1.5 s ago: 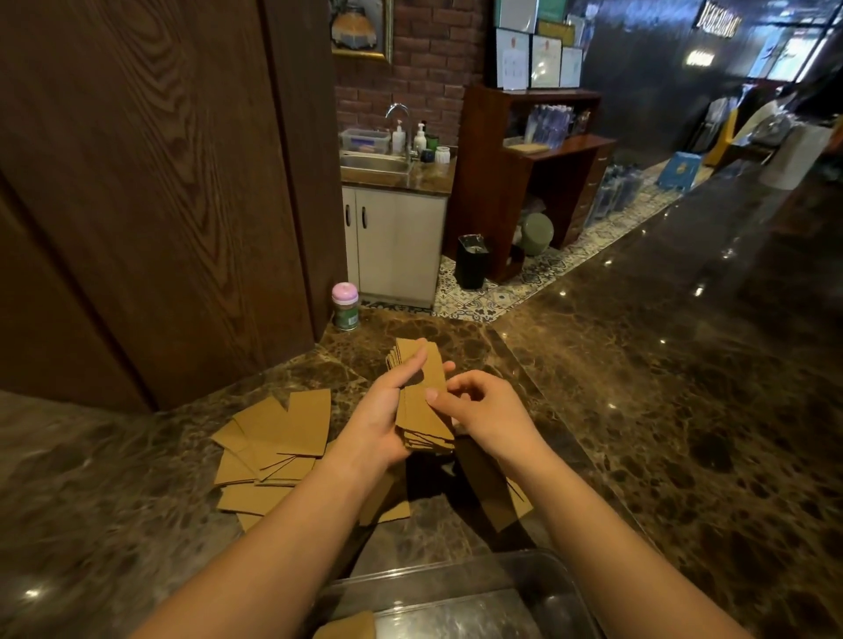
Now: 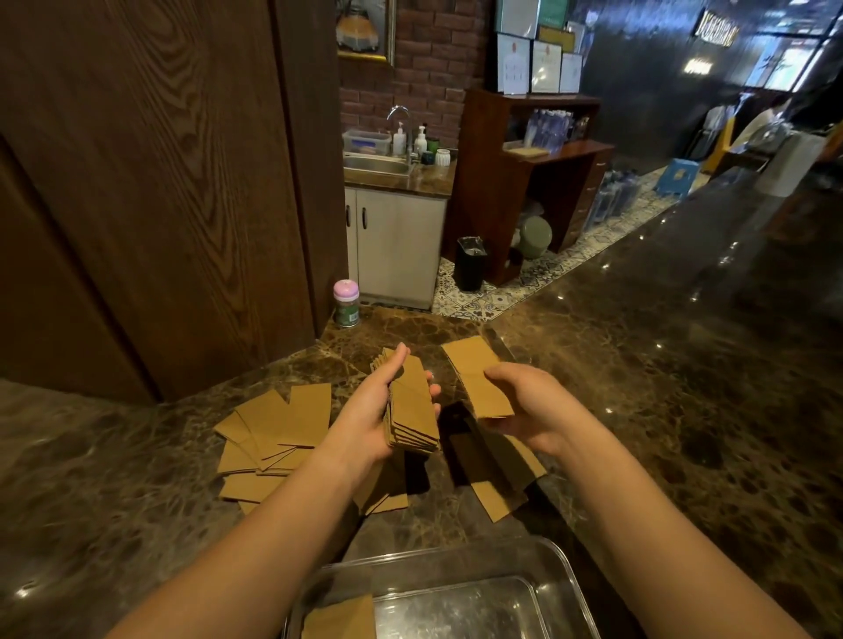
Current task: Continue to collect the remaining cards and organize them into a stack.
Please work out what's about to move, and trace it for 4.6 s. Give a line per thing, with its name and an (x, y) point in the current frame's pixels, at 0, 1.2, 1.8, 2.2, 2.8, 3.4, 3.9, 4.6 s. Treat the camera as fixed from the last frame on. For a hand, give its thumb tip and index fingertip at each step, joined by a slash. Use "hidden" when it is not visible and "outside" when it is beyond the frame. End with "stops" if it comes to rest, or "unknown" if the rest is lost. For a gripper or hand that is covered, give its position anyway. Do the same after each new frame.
thick stack of brown cards: (412, 402) (309, 384) (316, 418) (339, 414) (307, 423) (334, 410) (297, 418) (251, 424)
brown card: hidden (372, 470) (402, 418) (382, 389) hidden hidden hidden hidden
brown card: hidden (386, 480) (386, 480) (386, 480) (389, 462) (376, 365) (299, 411) hidden
left hand: (410, 349)/(424, 357) (313, 356)/(319, 344) (313, 389)/(315, 375) (334, 372)/(339, 357) (299, 389)/(306, 374) (317, 376)/(312, 356) (279, 381)/(282, 368) (223, 383)/(223, 381)
right hand: (482, 374)/(475, 378) (358, 392)/(393, 392) (400, 424)/(395, 418) (384, 386)/(367, 377) (385, 475)/(384, 394) (394, 366)/(386, 365) (313, 400)/(321, 408) (370, 459)/(365, 451)

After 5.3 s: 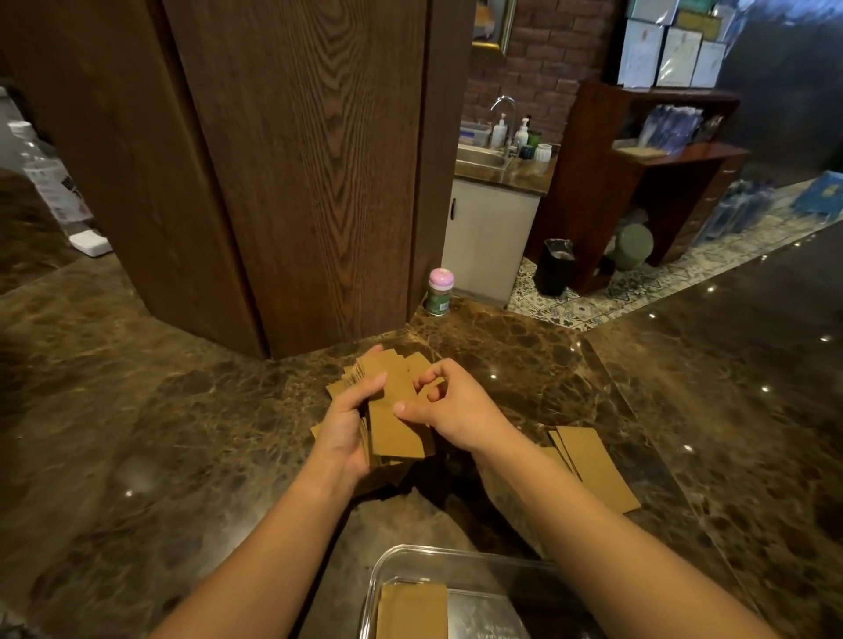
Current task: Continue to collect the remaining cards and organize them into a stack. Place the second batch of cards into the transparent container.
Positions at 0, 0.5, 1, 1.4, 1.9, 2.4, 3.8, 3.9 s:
thick stack of brown cards: (393, 407) (356, 417) (403, 407) (459, 469) (471, 596) (457, 574) (490, 613) (490, 613)
left hand: (388, 377)/(389, 348) (345, 390)/(340, 360) (398, 395)/(426, 364) (494, 512)/(438, 406) (402, 605)/(374, 533) (416, 628)/(385, 538) (350, 530)/(348, 497) (326, 499)/(325, 478)
right hand: (389, 407)/(416, 388) (413, 400)/(443, 373) (397, 383)/(391, 392) (493, 499)/(455, 492) outside (470, 623)/(506, 576) (461, 631)/(481, 510) (431, 509)/(427, 453)

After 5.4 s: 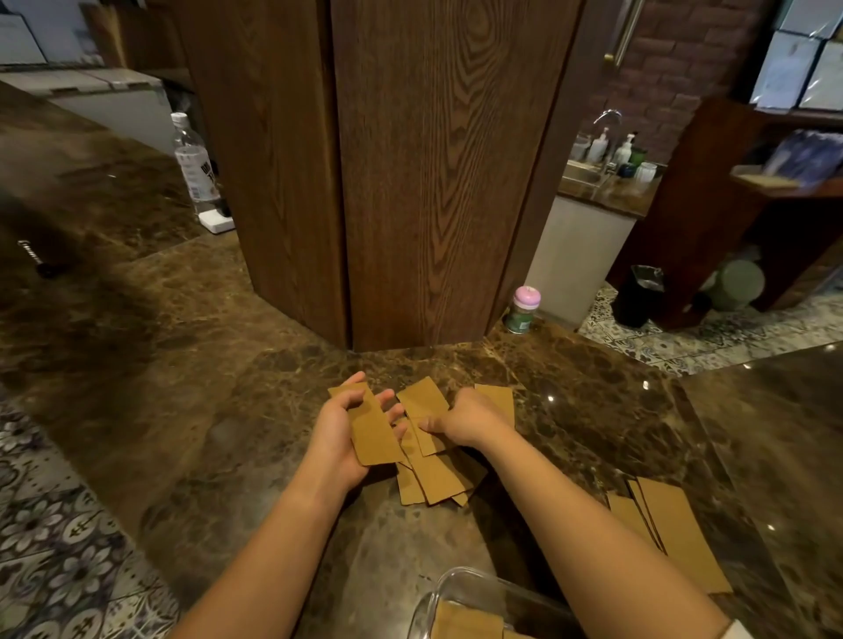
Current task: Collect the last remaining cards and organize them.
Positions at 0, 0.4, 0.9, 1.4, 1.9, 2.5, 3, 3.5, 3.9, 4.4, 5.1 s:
thin stack of brown cards: (369, 424) (381, 420) (364, 426) (390, 430) (372, 422) (379, 425) (379, 421) (359, 422) (398, 423) (413, 433) (455, 426)
brown card: (497, 402) (497, 402) (497, 402) (497, 402) (497, 402) (497, 402) (497, 402) (497, 402) (497, 402) (487, 414) (462, 417)
brown card: (425, 411) (410, 388) hidden hidden hidden hidden hidden hidden hidden hidden hidden
brown card: hidden hidden (426, 436) (436, 400) hidden hidden hidden hidden hidden hidden hidden
brown card: hidden hidden hidden (460, 474) (460, 474) (442, 408) hidden hidden hidden hidden hidden
brown card: (411, 485) (411, 485) (411, 485) (411, 485) (411, 485) (411, 485) (411, 485) (415, 455) (402, 424) hidden hidden
left hand: (366, 392)/(368, 373) (365, 355)/(401, 361) (359, 402)/(355, 377) (375, 375)/(385, 371) (369, 401)/(361, 370) (354, 375)/(370, 370) (374, 396)/(374, 365) (347, 375)/(354, 369) (375, 365)/(410, 374) (405, 390)/(408, 383) (450, 363)/(464, 367)
right hand: (418, 418)/(450, 413) (420, 384)/(415, 394) (405, 471)/(453, 437) (437, 385)/(445, 390) (429, 404)/(448, 409) (447, 390)/(444, 409) (397, 397)/(406, 412) (405, 454)/(436, 436) (409, 412)/(415, 428) (468, 414)/(522, 409) (466, 413)/(475, 418)

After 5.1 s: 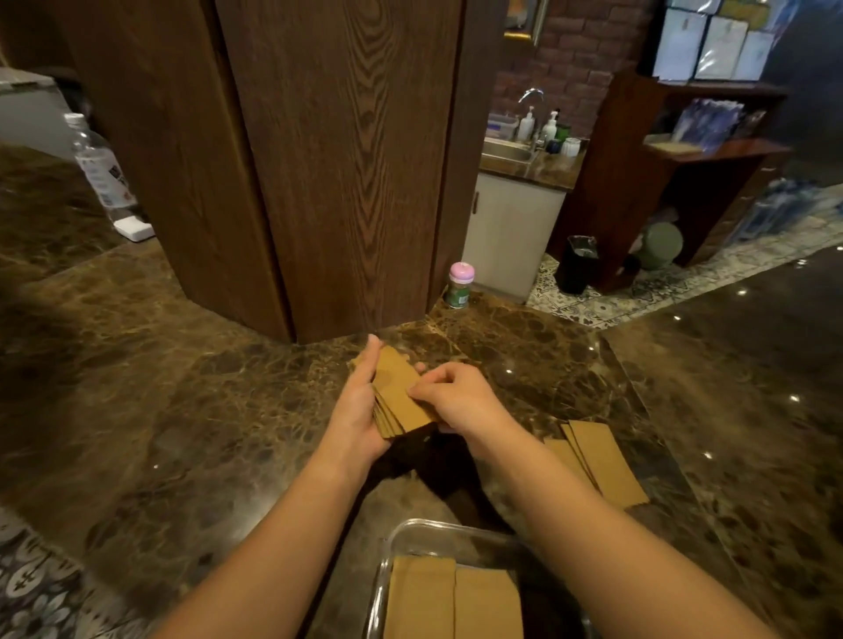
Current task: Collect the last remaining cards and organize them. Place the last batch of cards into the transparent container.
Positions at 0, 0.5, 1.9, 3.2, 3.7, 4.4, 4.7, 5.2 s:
thin stack of brown cards: (396, 398) (456, 417) (506, 477) (560, 537) outside (592, 631) outside outside
few brown cards: (599, 462) (592, 482) hidden hidden hidden hidden hidden hidden
left hand: (384, 340)/(399, 342) (458, 372)/(465, 384) (516, 436)/(504, 406) (585, 470)/(563, 429) (605, 541)/(650, 558) (559, 570)/(492, 477) outside/(521, 628) outside/(512, 606)
right hand: (405, 384)/(414, 388) (562, 442)/(610, 417) (556, 418)/(569, 419) (570, 585)/(568, 460) outside/(552, 496) (587, 618)/(593, 611) outside/(594, 616) outside/(588, 578)

